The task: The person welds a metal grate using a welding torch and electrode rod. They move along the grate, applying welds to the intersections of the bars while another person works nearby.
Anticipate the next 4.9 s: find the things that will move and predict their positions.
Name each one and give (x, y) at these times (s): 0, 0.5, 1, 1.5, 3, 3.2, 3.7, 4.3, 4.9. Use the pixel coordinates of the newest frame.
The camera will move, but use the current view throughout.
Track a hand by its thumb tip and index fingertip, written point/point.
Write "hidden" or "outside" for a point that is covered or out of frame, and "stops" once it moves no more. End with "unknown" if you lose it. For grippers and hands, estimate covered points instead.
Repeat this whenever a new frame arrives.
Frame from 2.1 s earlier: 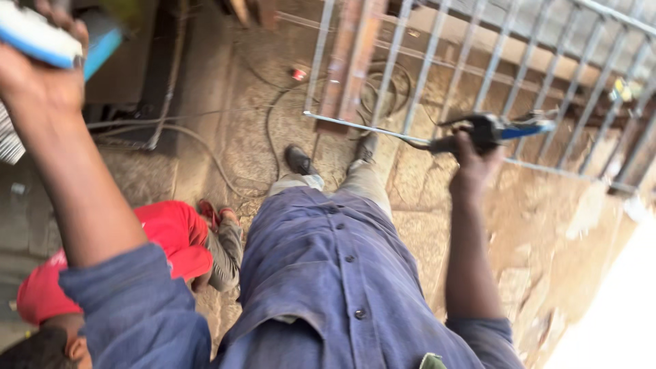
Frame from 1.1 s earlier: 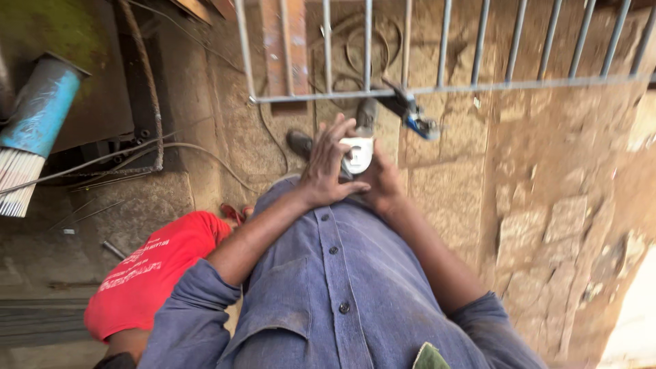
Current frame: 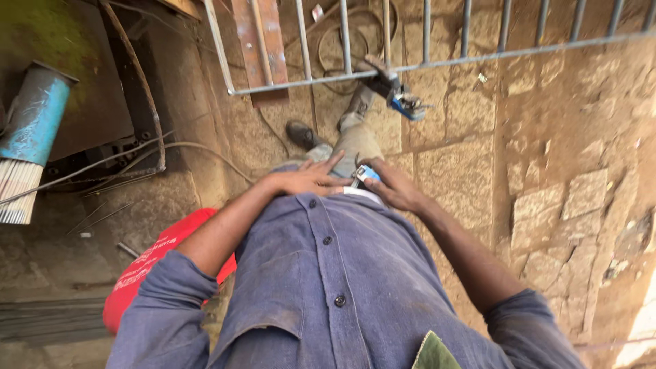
blue and black electrode holder: (395, 92) (395, 92) (395, 92) (370, 82) outside outside (287, 47) (340, 78) (321, 61)
blue and white tape measure: (366, 175) (360, 169) hidden hidden hidden hidden hidden (363, 156) (363, 156)
thin grey welding rod: hidden hidden hidden hidden outside outside outside (179, 105) (199, 41)
thin grey welding rod: hidden hidden hidden hidden outside outside (65, 257) (171, 126) (181, 50)
long grey welding cable: (343, 80) (343, 80) (343, 80) (309, 79) (344, 75) (343, 85) (291, 115) (324, 150) (317, 118)
left hand: (339, 194)/(351, 182) (338, 189)/(348, 170) (175, 128)/(179, 132) outside outside outside outside/(31, 254) (183, 123)/(205, 126) (218, 35)/(223, 36)
right hand: (367, 179)/(361, 163) (356, 175)/(349, 158) (411, 96)/(415, 91) (390, 72)/(410, 49) outside outside (352, 55)/(339, 49) (367, 66)/(345, 89) (345, 73)/(329, 92)

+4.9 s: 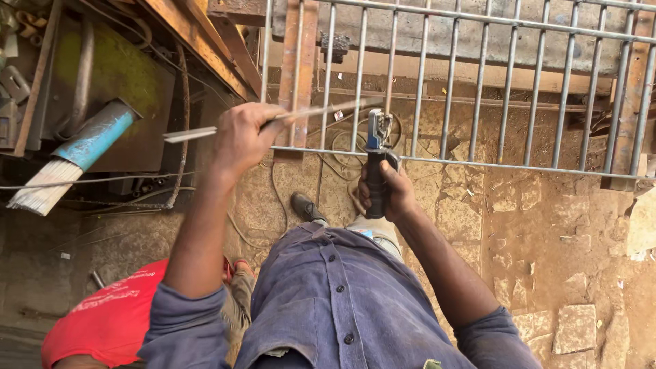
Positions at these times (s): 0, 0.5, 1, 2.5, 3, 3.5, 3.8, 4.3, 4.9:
blue and black electrode holder: (377, 159) (399, 136) (452, 166) (376, 115) (378, 92) (387, 62) stops
thin grey welding rod: (272, 119) (271, 118) (331, 142) (334, 40) (332, 22) (329, 3) outside (331, 1) (332, 4)
thin grey welding rod: (256, 123) (232, 114) (212, 74) (161, 230) (246, 182) (325, 138) (317, 132) (307, 131) (301, 130)
long grey welding cable: (352, 195) (376, 179) (408, 180) (244, 170) (276, 162) (337, 123) (335, 112) (333, 100) (331, 97)
left hand: (289, 118)/(292, 118) (314, 117)/(307, 118) (232, 70)/(239, 74) (176, 221)/(189, 228) (225, 195)/(228, 198) (339, 134)/(332, 124) (332, 124)/(324, 118) (327, 115)/(320, 109) (326, 111)/(319, 105)
right hand: (385, 164)/(366, 175) (391, 155)/(394, 161) (460, 185)/(434, 156) (375, 108)/(371, 109) (365, 122)/(378, 95) (393, 70)/(385, 40) stops

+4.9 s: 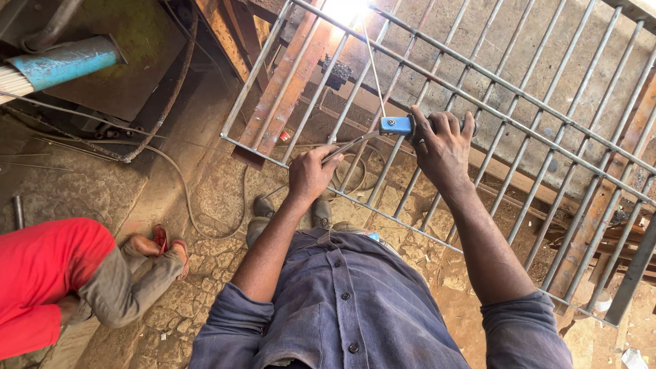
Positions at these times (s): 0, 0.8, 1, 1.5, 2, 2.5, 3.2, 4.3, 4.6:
blue and black electrode holder: (408, 126) (409, 126) (410, 126) (409, 124) (410, 124) (411, 123) (411, 122) (411, 122) (409, 153)
thin grey welding rod: (373, 66) (375, 66) (370, 63) (372, 63) (373, 63) (374, 63) (374, 63) (374, 65) (363, 86)
long grey welding cable: (351, 145) (350, 141) (350, 139) (350, 140) (350, 139) (350, 139) (349, 138) (349, 138) (359, 132)
right hand: (415, 140)/(414, 109) (415, 139)/(414, 109) (414, 141)/(414, 109) (414, 138)/(416, 108) (416, 140)/(416, 107) (416, 140)/(416, 106) (414, 138)/(418, 106) (413, 138)/(418, 106) (413, 161)/(413, 132)

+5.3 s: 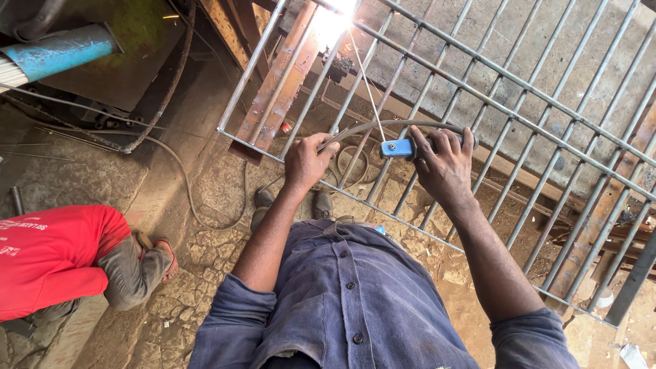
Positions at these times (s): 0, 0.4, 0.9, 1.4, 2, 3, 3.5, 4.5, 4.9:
blue and black electrode holder: (408, 148) (407, 148) (407, 148) (407, 147) (408, 148) (407, 147) (406, 145) (643, 121) hidden
thin grey welding rod: hidden hidden hidden hidden hidden hidden hidden (300, 211) (332, 238)
long grey welding cable: (361, 127) (360, 128) (360, 128) (361, 126) (360, 128) (361, 128) (360, 128) (419, 178) (507, 175)
left hand: (338, 144)/(333, 141) (338, 145)/(332, 142) (338, 144)/(332, 141) (338, 143)/(333, 140) (337, 145)/(332, 141) (337, 144)/(333, 141) (336, 144)/(332, 142) (318, 213)/(314, 207) (342, 243)/(337, 234)
right hand: (415, 158)/(413, 130) (414, 158)/(412, 130) (415, 159)/(413, 130) (414, 159)/(412, 129) (415, 160)/(413, 129) (413, 160)/(413, 128) (413, 159)/(411, 127) outside outside

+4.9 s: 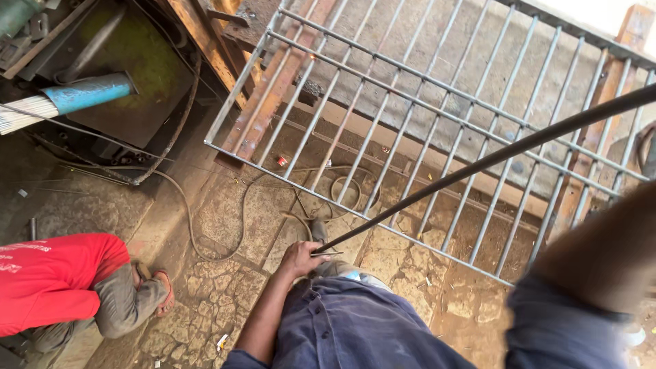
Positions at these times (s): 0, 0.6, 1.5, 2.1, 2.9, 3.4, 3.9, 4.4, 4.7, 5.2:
thin grey welding rod: (321, 254) (313, 195) (300, 91) (288, 119) (280, 128) (278, 130) (278, 130) (278, 130) (278, 131) (271, 130)
long grey welding cable: (461, 174) (467, 127) (412, 60) (402, 75) (401, 80) stops
left hand: (330, 259)/(325, 251) (273, 193)/(275, 199) (309, 85)/(298, 82) (315, 98)/(304, 101) (304, 105)/(294, 112) (301, 107)/(293, 111) (300, 107)/(293, 111) (299, 109)/(293, 112) (299, 108)/(291, 103) (291, 106)/(288, 100)

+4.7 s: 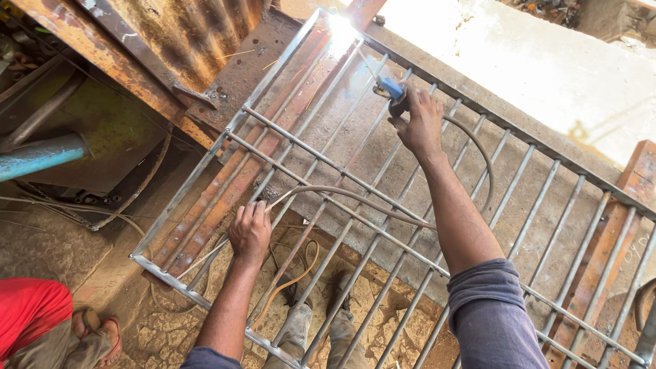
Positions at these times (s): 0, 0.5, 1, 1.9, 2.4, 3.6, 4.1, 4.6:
blue and black electrode holder: (395, 95) (415, 103) (412, 108) (412, 113) (408, 115) (418, 122) (421, 131) (422, 128)
thin grey welding rod: (367, 64) (383, 65) (381, 71) (382, 77) (376, 77) (381, 80) (387, 91) (386, 89)
thin grey welding rod: (241, 231) (233, 230) (228, 231) (220, 232) (264, 149) (271, 128) stops
long grey welding cable: (369, 203) (369, 205) (365, 204) (370, 209) (367, 215) (373, 219) stops
left hand: (267, 209)/(261, 203) (259, 207)/(258, 201) (258, 211)/(257, 201) (257, 210)/(249, 204) (318, 141)/(294, 120) (320, 137)/(301, 114) stops
right hand: (389, 120)/(403, 82) (408, 132)/(424, 94) (405, 131)/(421, 96) (406, 136)/(421, 97) (404, 137)/(417, 99) (415, 143)/(426, 107) (421, 149)/(430, 114) (422, 148)/(431, 113)

